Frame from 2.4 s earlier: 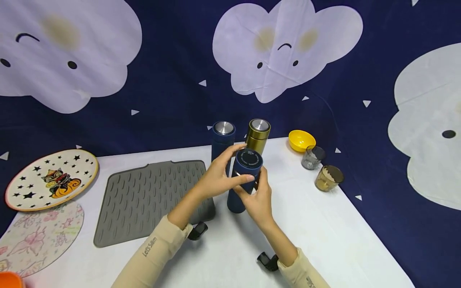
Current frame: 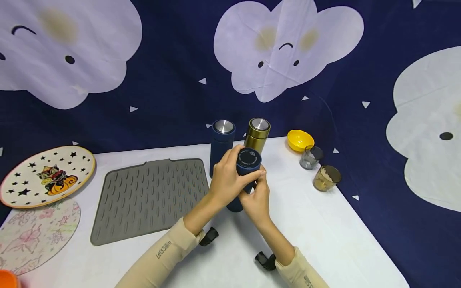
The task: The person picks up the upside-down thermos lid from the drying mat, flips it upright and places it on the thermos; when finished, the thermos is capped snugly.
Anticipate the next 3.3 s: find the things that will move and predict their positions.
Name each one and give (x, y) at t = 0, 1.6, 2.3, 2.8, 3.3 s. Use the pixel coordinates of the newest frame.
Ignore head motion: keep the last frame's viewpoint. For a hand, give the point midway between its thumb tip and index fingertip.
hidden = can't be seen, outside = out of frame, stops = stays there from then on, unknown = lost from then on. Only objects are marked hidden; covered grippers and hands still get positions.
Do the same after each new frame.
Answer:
navy thermos lid with black top: (249, 162) (246, 164) (243, 168) (242, 171) (226, 183)
navy thermos body: (240, 192) (239, 195) (235, 196) (234, 197) (232, 202)
left hand: (255, 160) (253, 166) (251, 168) (252, 176) (237, 194)
right hand: (244, 173) (242, 177) (239, 176) (236, 180) (227, 187)

